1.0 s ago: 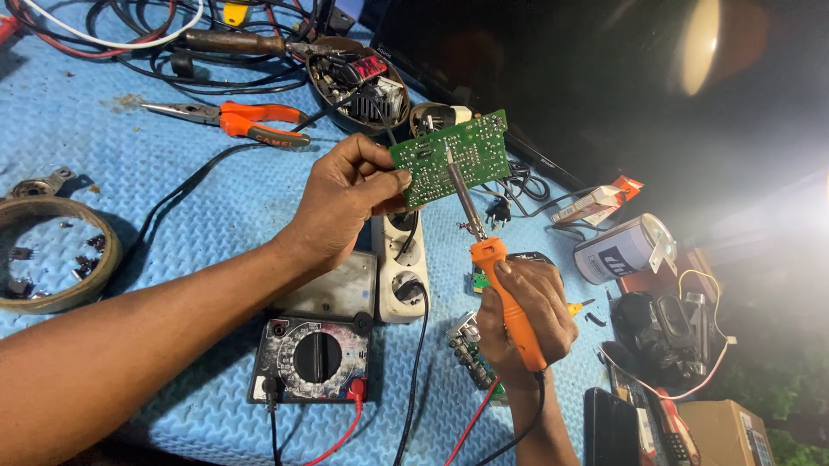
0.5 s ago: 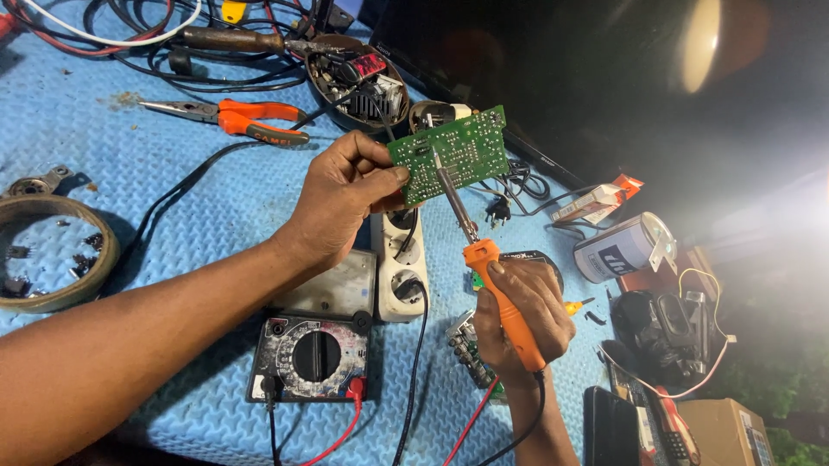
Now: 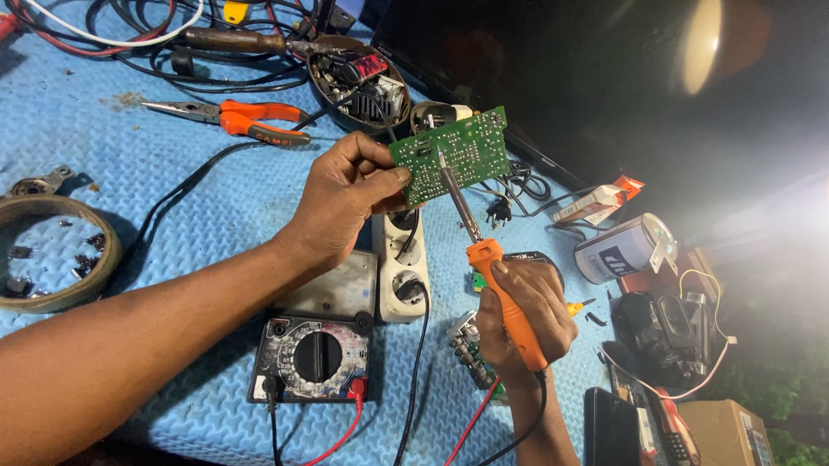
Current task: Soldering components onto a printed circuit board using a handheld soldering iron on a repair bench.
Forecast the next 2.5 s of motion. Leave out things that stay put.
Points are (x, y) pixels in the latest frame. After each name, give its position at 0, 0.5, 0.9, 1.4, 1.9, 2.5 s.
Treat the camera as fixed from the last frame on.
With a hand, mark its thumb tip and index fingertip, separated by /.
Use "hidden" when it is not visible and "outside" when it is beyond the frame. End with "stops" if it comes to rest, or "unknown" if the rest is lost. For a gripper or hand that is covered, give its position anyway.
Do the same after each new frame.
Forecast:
orange-handled soldering iron: (490, 261) (491, 262) (483, 263) (484, 262) (507, 256) (522, 250)
right hand: (485, 292)/(491, 269) (486, 294)/(494, 270) (480, 290)/(485, 269) (483, 288)/(485, 268) (499, 290)/(509, 269) (519, 286)/(529, 268)

